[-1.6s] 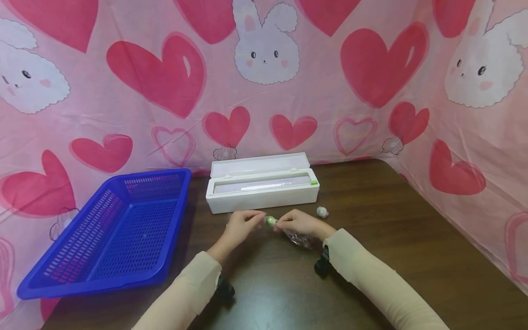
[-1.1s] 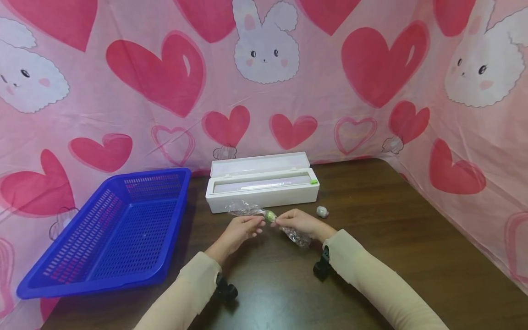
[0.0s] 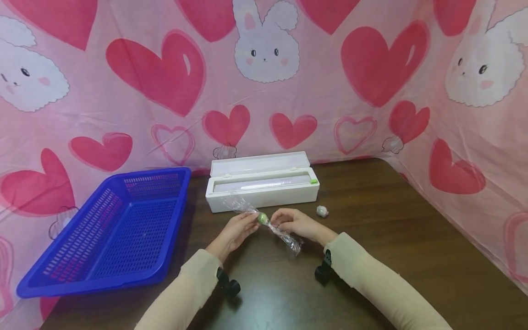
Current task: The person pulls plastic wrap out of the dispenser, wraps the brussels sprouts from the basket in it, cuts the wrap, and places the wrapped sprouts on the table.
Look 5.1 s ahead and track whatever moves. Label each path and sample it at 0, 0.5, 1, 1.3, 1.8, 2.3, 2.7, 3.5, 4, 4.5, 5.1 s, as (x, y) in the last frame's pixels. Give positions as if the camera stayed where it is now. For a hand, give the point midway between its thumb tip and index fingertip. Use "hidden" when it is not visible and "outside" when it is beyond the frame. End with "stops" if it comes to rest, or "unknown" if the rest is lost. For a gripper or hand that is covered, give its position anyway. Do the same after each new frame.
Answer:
brussels sprout in clear plastic wrap: (263, 218) (263, 219) (264, 220) (265, 221) (266, 223) (267, 223) (266, 224) (264, 223) (268, 230) (272, 237) (269, 232)
left hand: (258, 216) (258, 217) (260, 219) (260, 218) (261, 218) (263, 216) (261, 217) (259, 217) (266, 225) (272, 232) (266, 224)
right hand: (274, 225) (270, 230) (266, 222) (263, 216) (266, 220) (265, 220) (266, 219) (265, 222) (264, 218) (265, 219) (266, 225)

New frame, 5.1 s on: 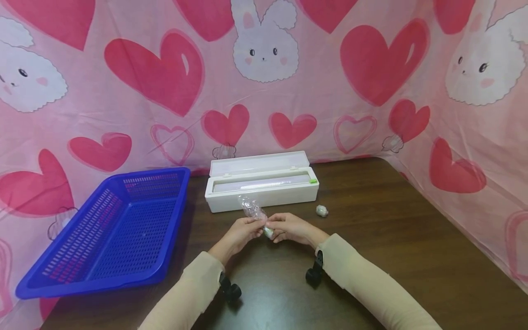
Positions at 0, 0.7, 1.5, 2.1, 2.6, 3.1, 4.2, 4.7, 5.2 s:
left hand: (266, 224) (259, 212) (252, 206) (258, 217) (262, 222) (265, 223) stops
right hand: (265, 225) (266, 231) (265, 236) (266, 233) (265, 235) (268, 230) (266, 220) stops

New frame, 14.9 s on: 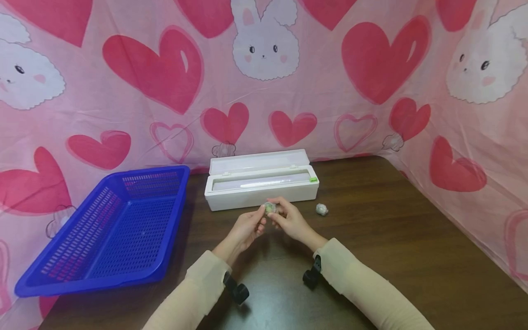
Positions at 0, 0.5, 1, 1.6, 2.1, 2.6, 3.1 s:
brussels sprout in clear plastic wrap: (270, 208) (269, 210) (272, 208) (287, 202) (297, 201) (303, 207) (306, 214)
left hand: (266, 214) (265, 215) (265, 213) (257, 205) (248, 199) (243, 198) (242, 199)
right hand: (267, 210) (267, 212) (271, 209) (284, 203) (296, 202) (302, 208) (304, 216)

